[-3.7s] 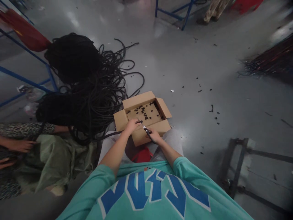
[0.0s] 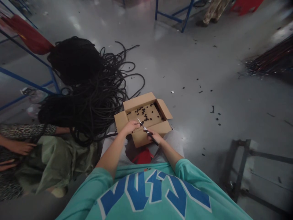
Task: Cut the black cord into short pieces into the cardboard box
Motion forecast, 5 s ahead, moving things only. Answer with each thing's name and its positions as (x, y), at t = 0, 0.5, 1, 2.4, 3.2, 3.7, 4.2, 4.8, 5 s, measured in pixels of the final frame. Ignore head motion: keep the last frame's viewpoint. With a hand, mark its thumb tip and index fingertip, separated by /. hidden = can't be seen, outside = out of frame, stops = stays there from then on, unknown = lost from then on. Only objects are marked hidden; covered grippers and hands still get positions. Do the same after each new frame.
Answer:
left hand: (140, 126)/(139, 128) (138, 125)/(139, 121) (141, 125)/(140, 124) (140, 127)/(140, 126) (139, 125)/(140, 125) (137, 123)/(138, 121) (139, 123)/(140, 123) (141, 125)/(140, 128) (141, 124)/(140, 128)

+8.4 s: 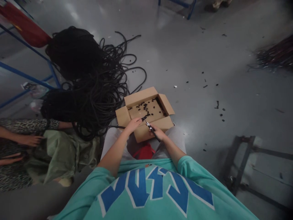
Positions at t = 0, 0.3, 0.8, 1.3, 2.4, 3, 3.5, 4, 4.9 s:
left hand: (142, 120)/(143, 123) (143, 120)/(143, 123) (141, 120)/(142, 120) (141, 120)/(141, 122) (140, 121)/(142, 120) (139, 119)/(140, 117) (142, 122)/(142, 121) stops

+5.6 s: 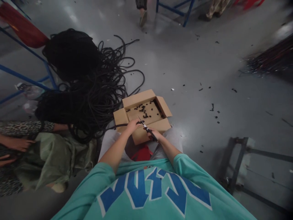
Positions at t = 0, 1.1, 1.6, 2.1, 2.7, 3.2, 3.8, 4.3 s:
left hand: (140, 124)/(141, 123) (140, 122)/(142, 122) (140, 120)/(140, 125) (139, 118)/(140, 118) (140, 122)/(139, 120) stops

